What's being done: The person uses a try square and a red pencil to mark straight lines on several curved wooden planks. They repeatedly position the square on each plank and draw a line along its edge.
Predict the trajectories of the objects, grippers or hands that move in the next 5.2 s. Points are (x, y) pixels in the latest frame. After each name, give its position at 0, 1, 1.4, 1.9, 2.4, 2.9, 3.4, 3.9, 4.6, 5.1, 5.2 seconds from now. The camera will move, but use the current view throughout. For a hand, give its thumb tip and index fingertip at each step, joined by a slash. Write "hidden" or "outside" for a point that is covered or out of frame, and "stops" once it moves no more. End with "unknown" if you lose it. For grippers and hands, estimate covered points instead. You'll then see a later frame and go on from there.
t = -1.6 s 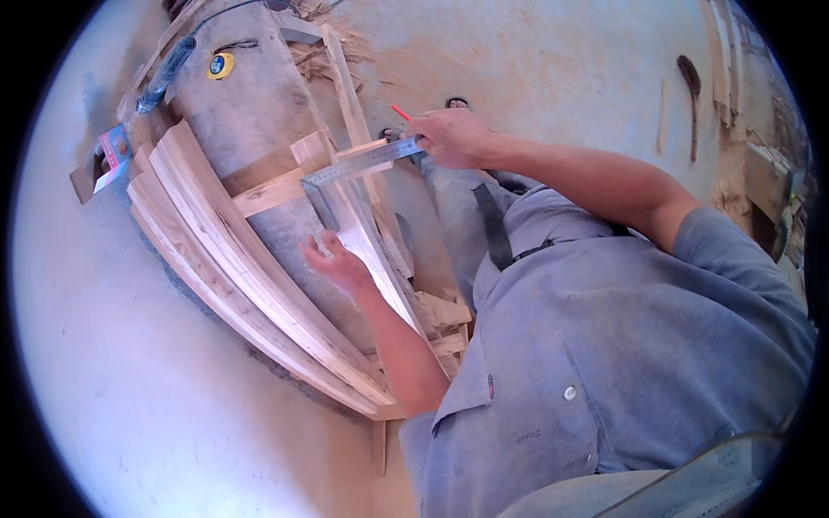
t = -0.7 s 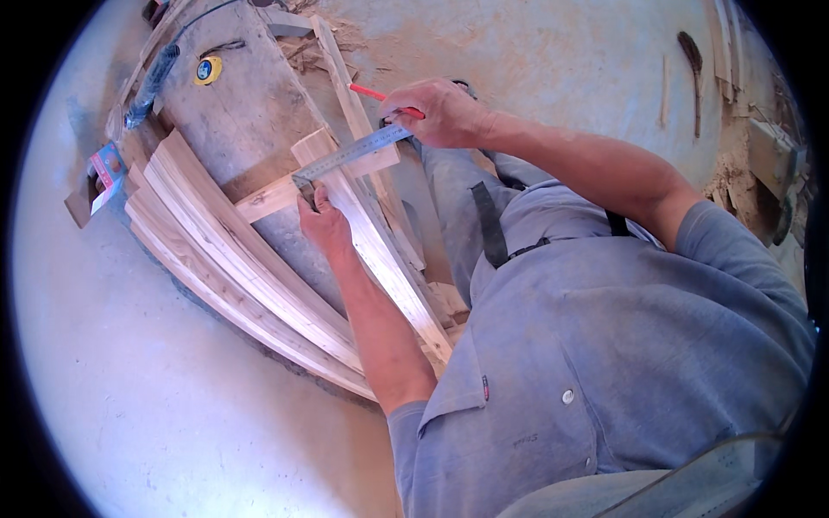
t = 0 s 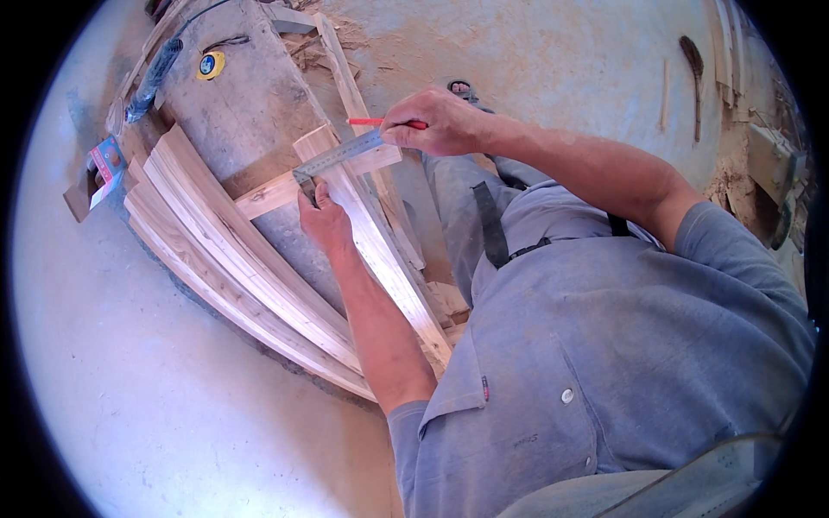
metal try square: (342, 153) (343, 156) (341, 147) (335, 141) (336, 139) (325, 142) (356, 156) (451, 180) (562, 123) (550, 116) (561, 120)
red pencil: (386, 123) (390, 118) (399, 110) (386, 101) (365, 100) (324, 116) (408, 110) (472, 145) (589, 161) (583, 149) (591, 150)
curved wooden plank: (387, 263) (387, 263) (387, 263) (387, 263) (387, 263) (387, 263) (387, 263) (387, 263) (406, 303) (398, 329) (402, 326)
left hand: (321, 183)/(314, 181) (323, 189)/(316, 184) (318, 180)/(312, 176) (315, 171)/(310, 171) (319, 164)/(315, 168) (319, 163)/(315, 168) (336, 191)/(331, 196) (412, 244)/(387, 247) (423, 280)/(392, 281) (411, 302)/(387, 292) (416, 303)/(393, 294)
right hand: (395, 138)/(386, 133) (408, 131)/(404, 128) (401, 126)/(402, 123) (383, 107)/(381, 101) (368, 108)/(360, 100) (332, 129)/(330, 129) (428, 145)/(422, 133) (483, 161)/(486, 156) (591, 158)/(589, 165) (585, 147)/(584, 153) (592, 147)/(592, 153)

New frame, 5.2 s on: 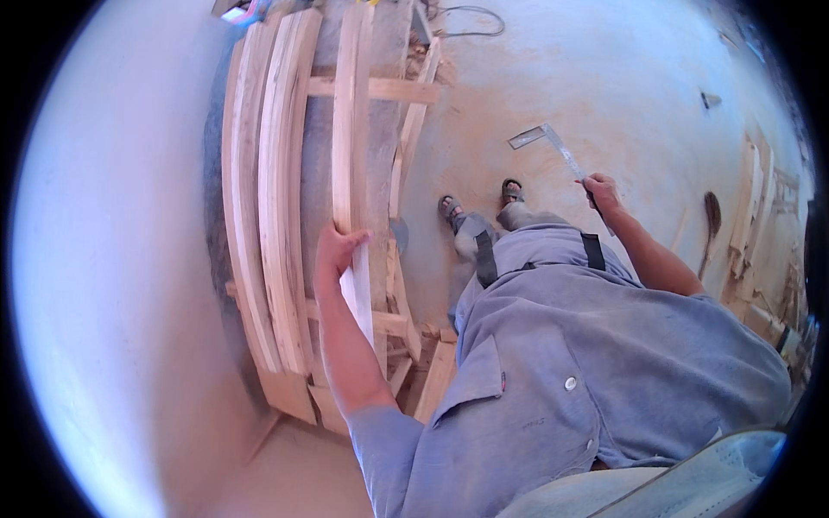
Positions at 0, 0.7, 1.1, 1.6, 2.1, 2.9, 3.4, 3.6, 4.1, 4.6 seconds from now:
metal try square: (561, 148) (571, 174) (425, 207) (371, 236) (373, 231) (377, 222) (378, 223) (379, 222) (375, 223) (371, 217)
red pencil: (582, 183) (584, 209) (462, 213) (407, 225) (413, 217) (427, 199) (430, 196) (430, 195) (417, 202) (394, 200)
left hand: (368, 235)/(350, 226) (367, 237)/(336, 220) (364, 295)/(333, 275) (354, 292)/(336, 285) (348, 245)/(336, 243) (343, 236)/(337, 233) (348, 235)/(338, 231) stops
right hand: (583, 178)/(582, 187) (589, 208)/(585, 216) (458, 221)/(461, 218) (408, 240)/(411, 241) (416, 230)/(411, 226) (427, 212)/(423, 204) (431, 208)/(427, 202) (431, 207)/(426, 200) (414, 212)/(415, 213) (397, 206)/(391, 199)

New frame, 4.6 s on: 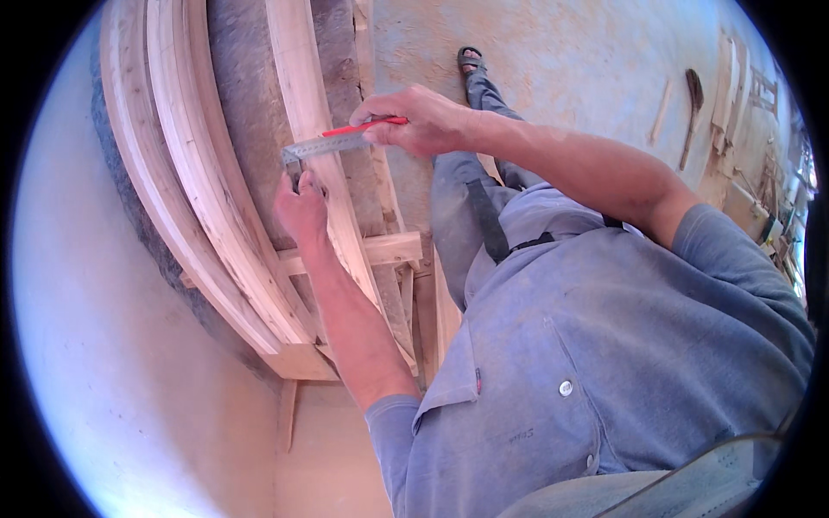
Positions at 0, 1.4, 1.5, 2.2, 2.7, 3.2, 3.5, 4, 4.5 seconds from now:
metal try square: (329, 144) (340, 157) (340, 157) (337, 158) (330, 159) (336, 158) (370, 176) (446, 117) (592, 104)
red pencil: (364, 126) (422, 135) (423, 134) (397, 132) (327, 145) (369, 107) (417, 139) (496, 99) (613, 142)
left hand: (310, 175)/(291, 175) (308, 189)/(297, 189) (309, 189)/(298, 189) (310, 188)/(303, 191) (309, 188)/(301, 194) (309, 191)/(297, 190) (348, 211)/(328, 200) (423, 151)/(397, 127) (338, 128)/(282, 122)
right hand: (371, 135)/(358, 124) (427, 149)/(425, 143) (427, 149)/(425, 143) (409, 141)/(395, 133) (337, 153)/(327, 147) (395, 138)/(397, 134) (431, 164)/(429, 160) (502, 139)/(499, 135) (606, 143)/(605, 150)

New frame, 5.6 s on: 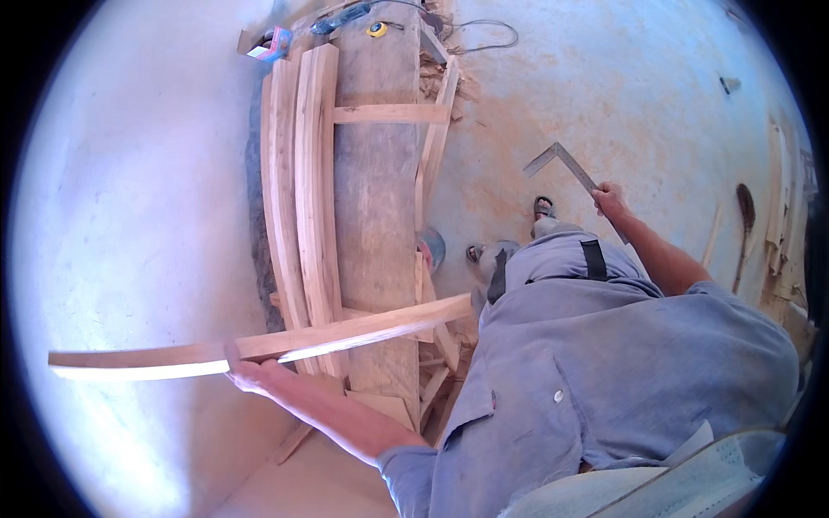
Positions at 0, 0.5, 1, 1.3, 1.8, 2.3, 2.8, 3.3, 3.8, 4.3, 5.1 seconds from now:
metal try square: (574, 167) (591, 161) (603, 160) (592, 137) (499, 102) (442, 154) (443, 167) (430, 157) stops
red pencil: (600, 192) (610, 189) (622, 193) (612, 167) (536, 102) (478, 135) (473, 146) (455, 129) (417, 137) stops
curved wooden plank: (266, 350) (309, 332) (381, 280) (393, 280) (390, 247) (404, 246) (393, 241) stops
left hand: (223, 342)/(223, 346) (270, 355)/(266, 357) (360, 336)/(368, 326) (399, 314)/(409, 304) (412, 251)/(381, 244) (424, 264)/(397, 253) (409, 192)/(392, 188) (421, 175)/(408, 172) (420, 173)/(406, 168) stops
right hand: (591, 192)/(593, 197) (604, 187)/(606, 193) (621, 196)/(623, 203) (613, 168)/(615, 174) (536, 116)/(541, 119) (482, 153)/(483, 150) (481, 168)/(475, 160) (458, 144)/(455, 136) (416, 142)/(419, 141) (420, 141)/(424, 133) (417, 142)/(419, 138)

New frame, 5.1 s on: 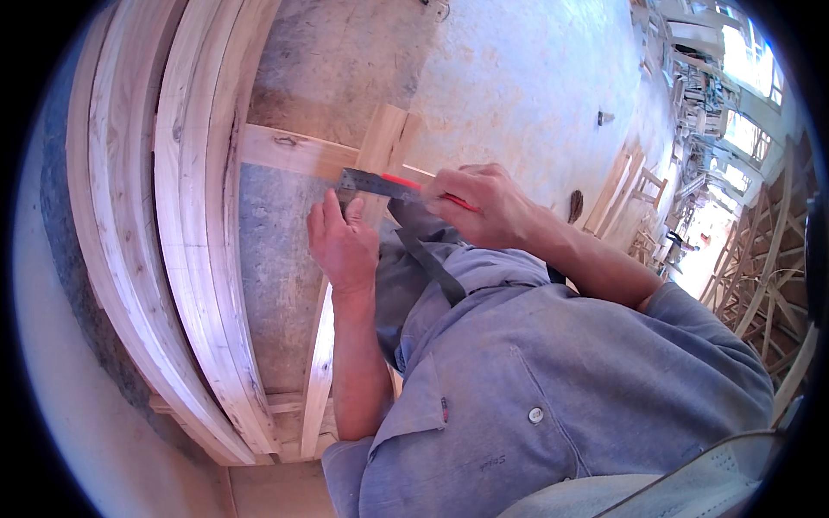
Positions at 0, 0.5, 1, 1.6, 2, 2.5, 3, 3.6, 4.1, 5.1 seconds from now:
metal try square: (391, 188) (393, 182) (398, 164) (395, 162) (404, 165) (444, 153) (436, 58) (471, 116) (460, 131) (484, 163)
red pencil: (430, 192) (449, 179) (456, 170) (427, 154) (456, 148) (491, 156) (495, 92) (520, 153) (510, 169) (521, 209)
curved wooden plank: (326, 300) (326, 300) (326, 300) (326, 300) (326, 300) (335, 307) (311, 315) (299, 299) (160, 334) (142, 302)
left hand: (357, 202)/(331, 191) (358, 194)/(333, 184) (362, 177)/(336, 166) (360, 177)/(334, 166) (363, 184)/(338, 172) (371, 244)/(355, 240) (315, 346)/(320, 339) (286, 369)/(287, 356) (176, 396)/(181, 381) (180, 373)/(153, 372)
right hand: (437, 207)/(435, 199) (460, 202)/(457, 195) (466, 181)/(459, 170) (445, 172)/(432, 157) (475, 186)/(464, 170) (495, 172)/(490, 170) (485, 95)/(481, 102) (513, 155)/(506, 160) (505, 173)/(501, 181) (514, 207)/(510, 216)

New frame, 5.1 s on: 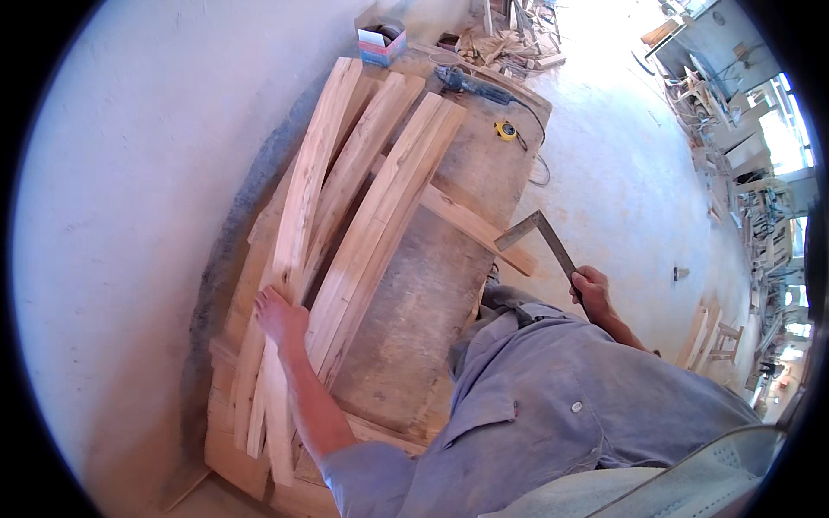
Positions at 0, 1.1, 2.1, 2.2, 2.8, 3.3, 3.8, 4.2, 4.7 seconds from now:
metal try square: (554, 242) (550, 230) (557, 240) (562, 246) (581, 248) (514, 234) (511, 224) stops
red pencil: (579, 276) (580, 262) (587, 267) (590, 270) (601, 266) (546, 242) (553, 222) (542, 202) (532, 203)
curved wooden plank: (285, 265) (276, 262) (255, 225) stops
curved wooden plank: (370, 265) (370, 265) (398, 278) (412, 286) (408, 335) (426, 331) stops
left hand: (289, 309)/(270, 291) (284, 265)/(258, 253) (384, 306)/(383, 272) (398, 318)/(394, 282) (404, 385)/(378, 356) (481, 260)/(461, 242) (483, 228)/(469, 222) stops
right hand: (574, 274)/(572, 282) (572, 260)/(570, 268) (580, 267)/(577, 274) (583, 270)/(581, 277) (600, 272)/(597, 277) (545, 252)/(543, 253) (551, 236)/(549, 229) (544, 212)/(544, 212) (537, 209)/(533, 200)

